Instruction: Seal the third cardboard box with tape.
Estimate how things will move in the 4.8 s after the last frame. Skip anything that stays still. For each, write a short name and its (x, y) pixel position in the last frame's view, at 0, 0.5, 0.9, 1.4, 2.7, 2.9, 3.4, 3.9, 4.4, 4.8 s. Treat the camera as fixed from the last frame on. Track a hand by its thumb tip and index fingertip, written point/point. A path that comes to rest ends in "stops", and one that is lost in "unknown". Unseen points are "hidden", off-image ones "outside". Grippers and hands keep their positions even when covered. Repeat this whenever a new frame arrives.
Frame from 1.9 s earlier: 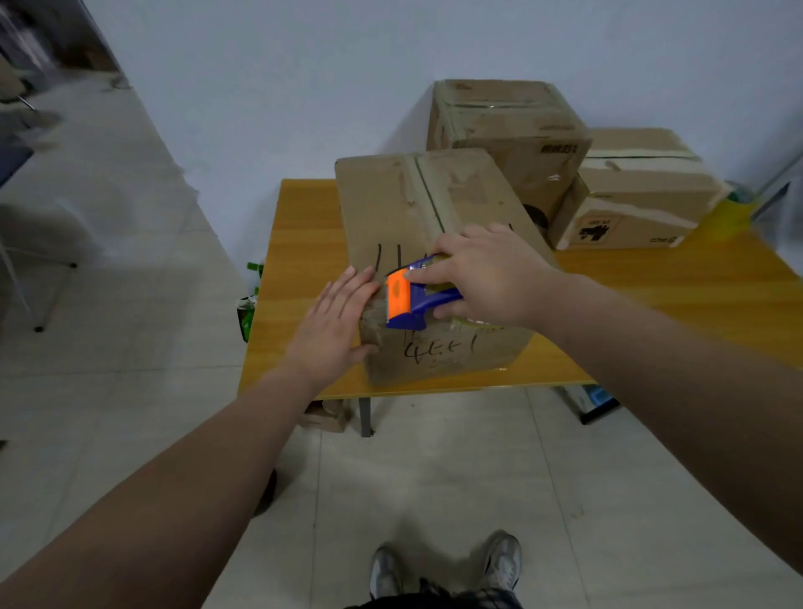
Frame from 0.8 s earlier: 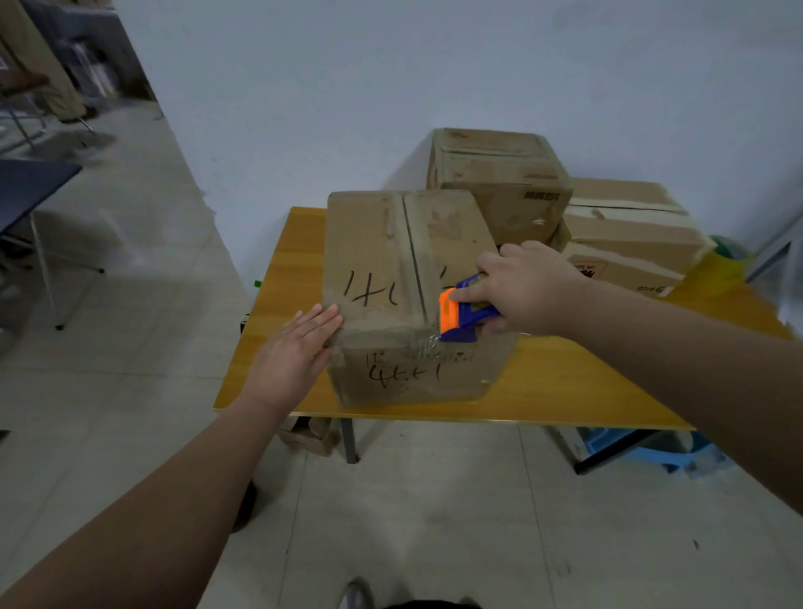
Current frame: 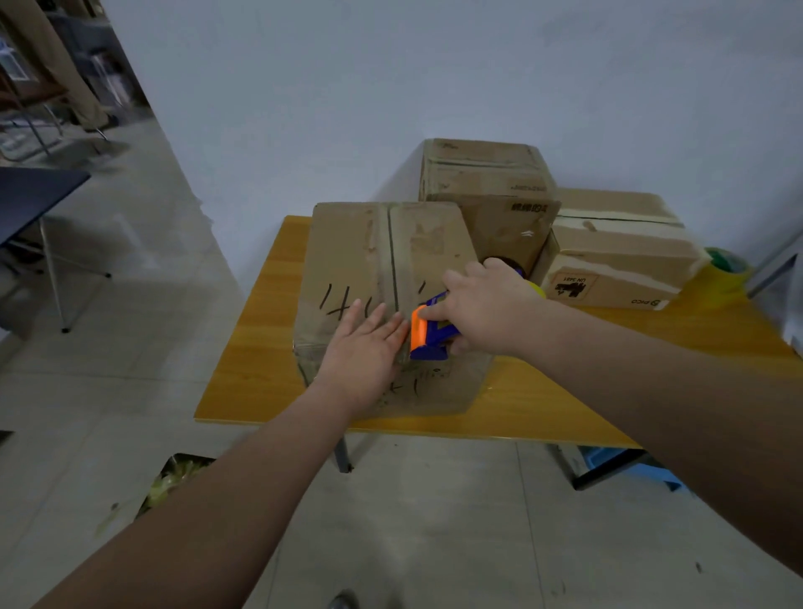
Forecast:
blue and orange tape dispenser: (445, 329) (547, 321) (541, 334) (543, 334) (540, 358) (568, 399) (548, 379) (549, 389) stops
left hand: (403, 353)/(411, 305) (410, 357)/(412, 311) (411, 359)/(412, 309) (504, 363)/(504, 306) (504, 344)/(495, 313) (501, 343)/(490, 311) (499, 352)/(477, 326) (504, 355)/(481, 321) (502, 350)/(501, 306) (467, 363)/(469, 320)
right hand: (438, 343)/(410, 300) (545, 338)/(510, 290) (538, 347)/(507, 300) (540, 349)/(512, 301) (552, 362)/(535, 341) (576, 407)/(562, 391) (548, 357)/(560, 358) (531, 349)/(522, 369) (520, 355)/(535, 351) (508, 360)/(522, 359)

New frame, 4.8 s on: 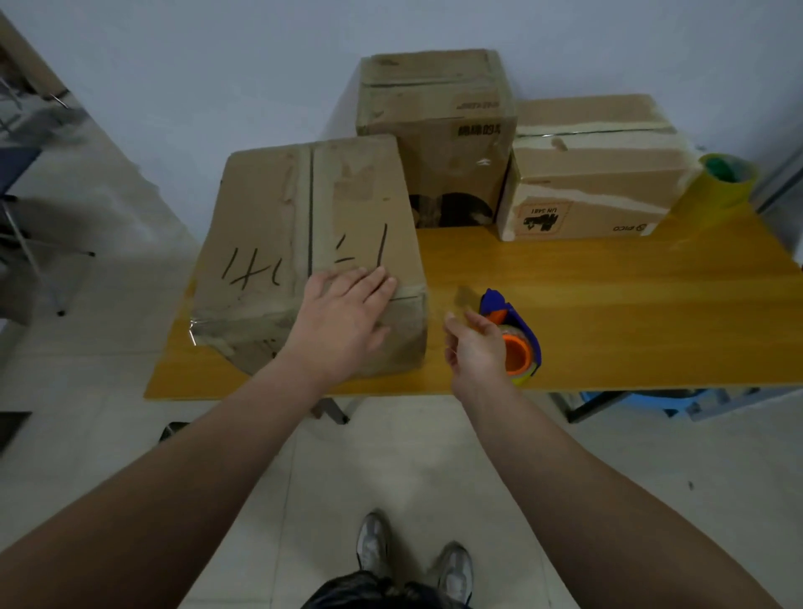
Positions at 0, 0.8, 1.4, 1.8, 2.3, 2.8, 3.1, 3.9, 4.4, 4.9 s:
left hand: (387, 324)/(388, 275) (387, 321)/(389, 272) (388, 320)/(391, 269) (398, 319)/(397, 263) (375, 340)/(377, 289) (379, 340)/(382, 288) (343, 331)/(336, 274) (163, 306)/(186, 275) (221, 310)/(242, 286) (232, 329)/(241, 284)
right hand: (444, 314)/(463, 311) (413, 379)/(424, 318) (425, 314)/(419, 290) (414, 324)/(404, 257) (409, 311)/(394, 262) (417, 325)/(400, 292) (409, 327)/(403, 294) (231, 326)/(223, 285) (220, 303)/(265, 283) (235, 294)/(269, 257)

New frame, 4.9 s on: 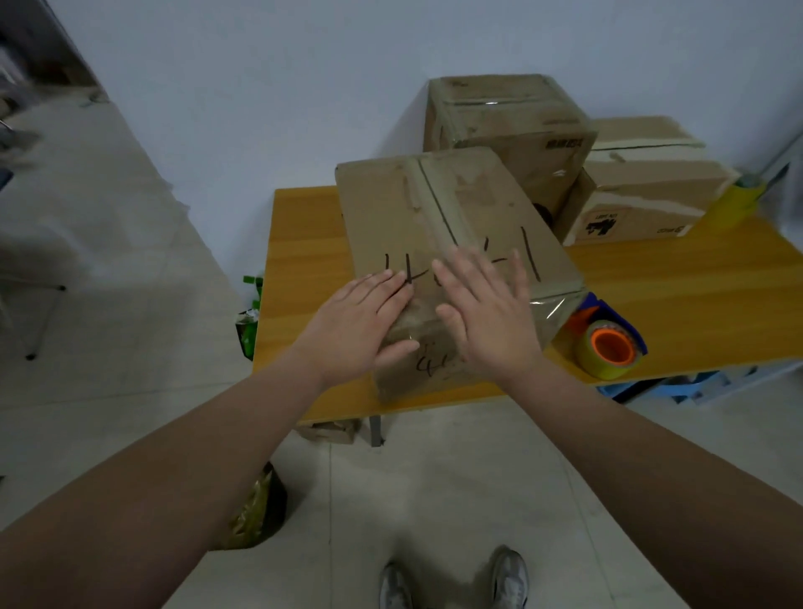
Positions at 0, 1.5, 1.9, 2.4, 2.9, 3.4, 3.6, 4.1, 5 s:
cardboard box with handwritten numbers: (454, 260) (454, 260) (454, 260) (454, 260) (454, 260) (431, 282) (355, 301) (351, 298) (390, 314)
left hand: (415, 335)/(398, 291) (546, 279)/(522, 242) (563, 301)/(536, 242) (500, 314)/(476, 259) (393, 323)/(381, 276) (379, 354)/(406, 309) (425, 398)/(419, 347) (368, 355)/(358, 299) (425, 406)/(437, 337)
right hand: (433, 297)/(439, 261) (538, 301)/(530, 264) (578, 242)/(556, 227) (562, 252)/(553, 236) (564, 251)/(573, 230) (498, 296)/(575, 259) (444, 300)/(478, 263) (472, 294)/(475, 294) (485, 259)/(493, 247)

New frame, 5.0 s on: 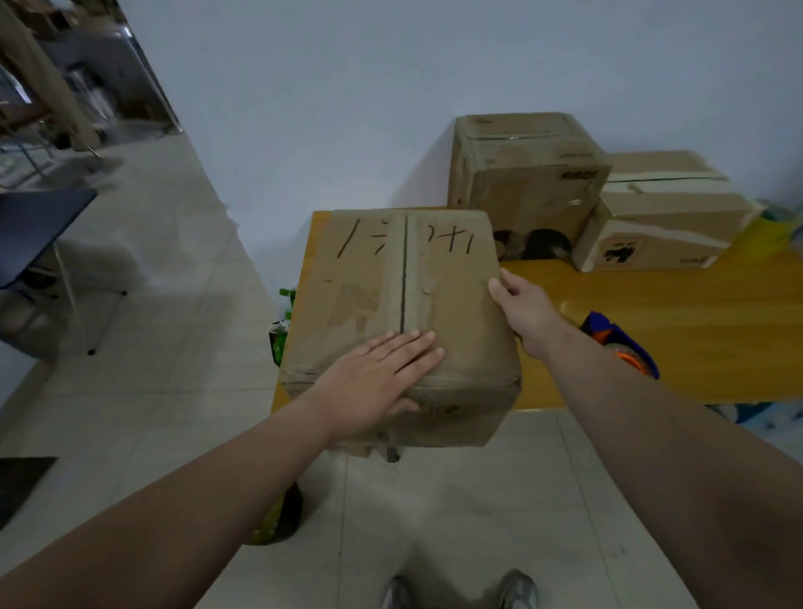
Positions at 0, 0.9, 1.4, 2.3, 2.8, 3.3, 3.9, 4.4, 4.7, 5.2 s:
cardboard box with handwritten numbers: (403, 321) (464, 288) (457, 279) (460, 277) (451, 275) stops
blue and orange tape dispenser: (620, 349) (611, 356) (598, 344) (559, 323) (509, 316) (513, 317) (452, 316) (448, 318) stops
left hand: (426, 401)/(441, 341) (556, 350)/(549, 297) (540, 341)/(540, 301) (490, 331)/(479, 284) (466, 297)/(467, 315) (367, 321)/(371, 331) (347, 330)/(335, 355) (370, 345)/(365, 368) (388, 348)/(394, 374) (368, 371)/(366, 380)
right hand: (490, 275)/(501, 266) (628, 355)/(633, 333) (606, 356)/(624, 331) (553, 344)/(571, 301) (498, 342)/(515, 287) (514, 358)/(490, 266) (456, 325)/(415, 283) (455, 327)/(414, 290) (458, 328)/(420, 291) (460, 328)/(423, 290)

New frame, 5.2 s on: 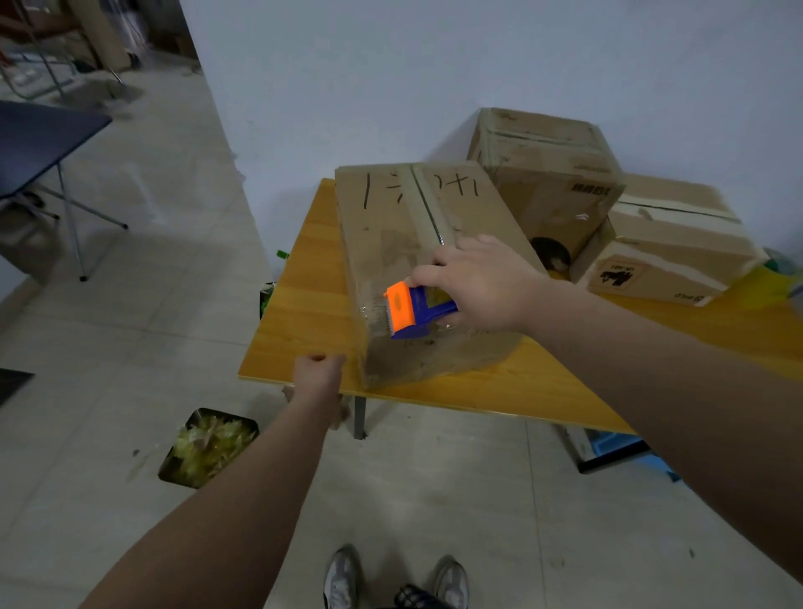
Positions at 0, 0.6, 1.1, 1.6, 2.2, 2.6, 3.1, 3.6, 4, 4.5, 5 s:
blue and orange tape dispenser: (423, 308) (425, 308) (424, 303) (405, 297) (501, 282) (499, 278) (496, 278) (505, 274) (532, 286) (532, 285) (619, 288)
left hand: (339, 344)/(336, 353) (359, 338)/(348, 285) (376, 348)/(378, 279) (355, 312)/(357, 294) (338, 328)/(351, 298) (359, 315)/(357, 298) (435, 288)/(442, 250) (376, 285)/(398, 244) (379, 284)/(405, 244) (483, 307)/(493, 254) (489, 295)/(490, 257)
right hand: (432, 318)/(404, 273) (432, 317)/(404, 273) (428, 315)/(402, 273) (404, 306)/(383, 265) (501, 299)/(474, 249) (497, 290)/(470, 252) (492, 286)/(471, 254) (497, 285)/(478, 243) (526, 297)/(509, 257) (525, 285)/(508, 254) (614, 307)/(592, 248)

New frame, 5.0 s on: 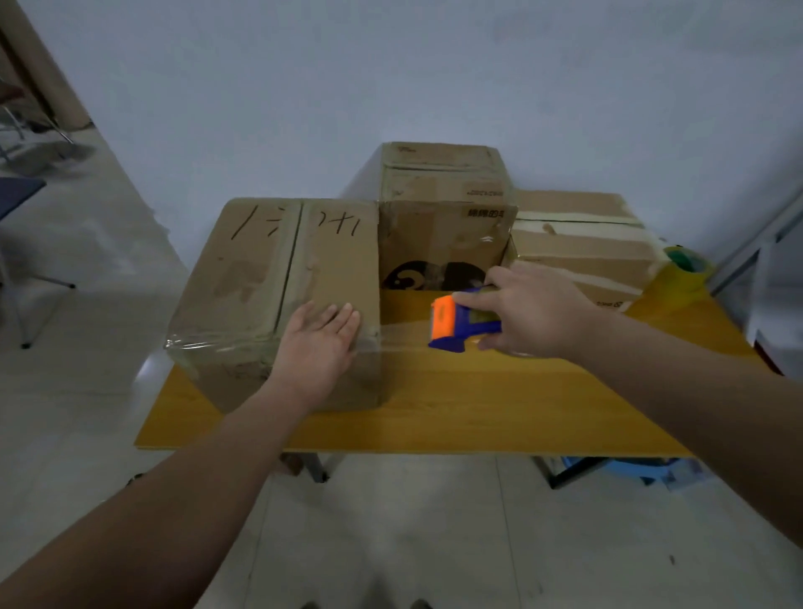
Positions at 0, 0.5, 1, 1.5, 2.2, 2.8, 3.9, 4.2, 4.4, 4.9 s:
blue and orange tape dispenser: (469, 323) (470, 334) (427, 344) (457, 378) (451, 386) stops
left hand: (358, 339)/(360, 299) (380, 355)/(389, 303) (367, 356)/(369, 319) (393, 353)/(366, 316) (395, 352)/(366, 313) (342, 366)/(338, 316) (348, 355)/(349, 306) (350, 358)/(351, 306) (348, 353)/(352, 306) (343, 362)/(344, 319)
right hand: (470, 341)/(447, 282) (465, 344)/(437, 307) (420, 343)/(414, 333) (441, 361)/(466, 343) (405, 340)/(415, 336) (388, 353)/(411, 345) unknown

